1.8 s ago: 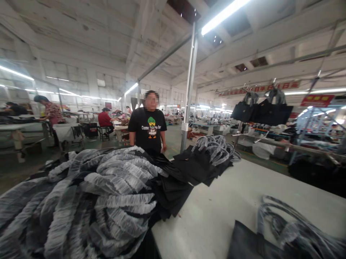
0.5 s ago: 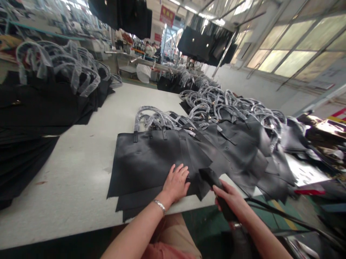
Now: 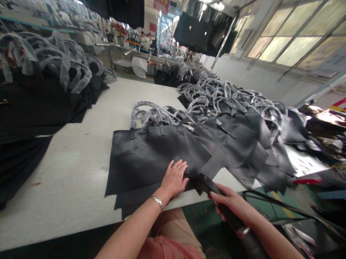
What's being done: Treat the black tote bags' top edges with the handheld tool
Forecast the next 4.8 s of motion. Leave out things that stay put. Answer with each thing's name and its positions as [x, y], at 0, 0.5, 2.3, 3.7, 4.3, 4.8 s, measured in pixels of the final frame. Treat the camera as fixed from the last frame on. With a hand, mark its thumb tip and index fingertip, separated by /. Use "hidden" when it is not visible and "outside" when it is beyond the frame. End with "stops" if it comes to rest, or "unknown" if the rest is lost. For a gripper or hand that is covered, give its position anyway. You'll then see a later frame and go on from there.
black handheld edge tool: [223, 206] [220, 191] [194, 165] [194, 167] [197, 175] [190, 175]
black tote bag with wrapped handles: [145, 160] [145, 159] [134, 191] [153, 196] stops
left hand: [188, 180]/[189, 168] [186, 180]/[184, 168] [180, 184]/[176, 166] [181, 184]/[179, 166] [186, 185]/[184, 174] [183, 192]/[180, 180]
right hand: [211, 195]/[208, 188] [211, 185]/[210, 176] [187, 162]/[186, 158] [182, 158]/[179, 153] [188, 170]/[185, 161] [176, 169]/[173, 161]

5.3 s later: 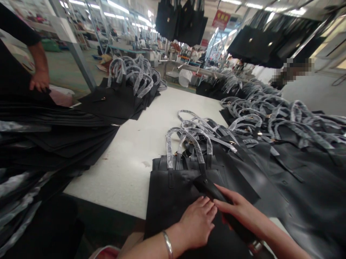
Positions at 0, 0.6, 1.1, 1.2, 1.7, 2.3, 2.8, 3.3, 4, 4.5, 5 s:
black handheld edge tool: [226, 210] [213, 203] [220, 191] [225, 191] [231, 190] [228, 189] [218, 185] [220, 181] [239, 187] [232, 215] [214, 213]
black tote bag with wrapped handles: [184, 212] [184, 212] [184, 212] [186, 204] [189, 198] [188, 206] [190, 204] [188, 201] [192, 203] [184, 218] [183, 219]
left hand: [221, 228]/[219, 210] [218, 227]/[214, 217] [194, 180]/[198, 174] [191, 167]/[189, 162] [191, 157]/[192, 160] [195, 161]/[197, 164] [203, 166]/[201, 161] [198, 166]/[199, 157] [198, 169]/[206, 169] [197, 196]/[193, 188] [196, 196]/[198, 192]
right hand: [211, 199]/[207, 184] [199, 192]/[197, 178] [212, 190]/[215, 175] [220, 190]/[222, 177] [229, 194]/[230, 178] [228, 195]/[226, 174] [220, 187]/[214, 168] [221, 187]/[217, 168] [237, 184]/[233, 167] [231, 219]/[228, 196] [214, 215]/[209, 194]

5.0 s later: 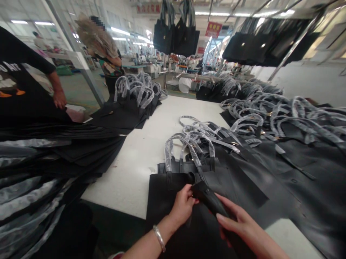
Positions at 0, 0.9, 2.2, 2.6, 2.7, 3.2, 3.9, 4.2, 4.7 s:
black handheld edge tool: [217, 212] [173, 194] [322, 252] [269, 247] [267, 246] [264, 224] [238, 224] [236, 204] [211, 214]
black tote bag with wrapped handles: [189, 219] [165, 217] [212, 216] [202, 219] [202, 219] stops
left hand: [200, 197]/[202, 193] [156, 186]/[156, 178] [224, 172]/[223, 171] [209, 204]/[211, 189] [210, 204]/[211, 190] [210, 205]/[210, 195] [206, 215]/[208, 211] [204, 221]/[208, 214] [204, 229]/[207, 228]
right hand: [215, 211]/[212, 195] [166, 199]/[169, 178] [316, 239]/[307, 219] [258, 232]/[247, 214] [255, 228]/[245, 213] [251, 206]/[250, 193] [222, 207]/[217, 195] [221, 193]/[220, 180] [199, 209]/[194, 192]

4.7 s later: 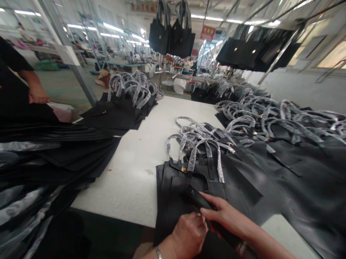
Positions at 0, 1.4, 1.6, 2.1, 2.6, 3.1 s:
black handheld edge tool: [212, 216] hidden [273, 219] [255, 209] [238, 194] [219, 200]
black tote bag with wrapped handles: [197, 223] hidden [139, 149] stops

